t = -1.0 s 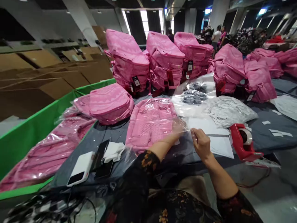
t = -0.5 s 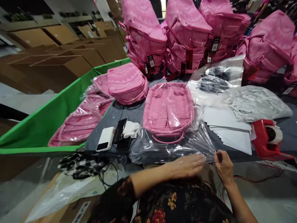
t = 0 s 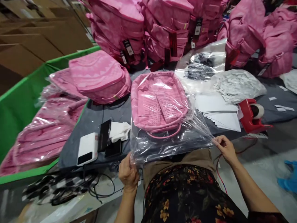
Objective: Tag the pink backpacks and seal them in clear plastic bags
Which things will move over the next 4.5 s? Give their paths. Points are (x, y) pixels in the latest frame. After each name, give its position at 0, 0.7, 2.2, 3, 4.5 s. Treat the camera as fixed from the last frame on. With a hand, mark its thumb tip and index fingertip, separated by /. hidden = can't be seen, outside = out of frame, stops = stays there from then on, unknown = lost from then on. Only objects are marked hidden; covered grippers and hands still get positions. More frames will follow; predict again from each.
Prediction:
clear plastic bag: (163, 116) (167, 113) (163, 113) (164, 113) (162, 109)
left hand: (130, 157)/(130, 150) (130, 157)/(134, 155) (125, 149)/(130, 145) (168, 139)/(159, 133) (160, 130)/(154, 134)
right hand: (212, 140)/(218, 144) (214, 133)/(213, 134) (219, 122)/(215, 126) (213, 118)/(213, 120) (271, 123)/(269, 127)

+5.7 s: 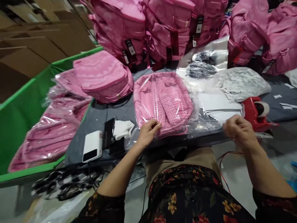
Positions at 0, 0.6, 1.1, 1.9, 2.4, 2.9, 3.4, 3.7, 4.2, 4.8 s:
clear plastic bag: (165, 108) (161, 107) (162, 107) (166, 108) (165, 108) (165, 108) (165, 107) (159, 107) (159, 106) (162, 102)
left hand: (161, 124)/(158, 128) (161, 124)/(159, 129) (161, 124)/(159, 129) (146, 126)/(145, 128) (146, 126)/(146, 129) (147, 126)/(145, 129) (147, 125)/(146, 129) (147, 124)/(146, 128) (148, 125)/(147, 128) (137, 115)/(133, 112)
right hand: (229, 126)/(232, 130) (177, 121)/(180, 119) (184, 115)/(185, 115) (205, 115)/(202, 104) unknown

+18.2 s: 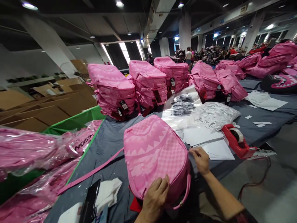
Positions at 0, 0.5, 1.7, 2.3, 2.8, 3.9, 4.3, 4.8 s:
pink backpack: (155, 158) (145, 147) (148, 150) (146, 153) (146, 158) (137, 150) (135, 155) (135, 149)
left hand: (163, 186)/(169, 178) (162, 171)/(163, 165) (183, 173)/(182, 175) (174, 181)/(172, 185) (171, 185)/(166, 197) (154, 172)/(148, 167) outside/(144, 216) (136, 179)/(133, 166)
right hand: (189, 151)/(187, 153) (171, 131)/(170, 131) (168, 185)/(168, 191) (182, 178)/(178, 172) (178, 173)/(174, 171) (104, 216)/(106, 219) (142, 198)/(143, 194) (208, 146)/(212, 145)

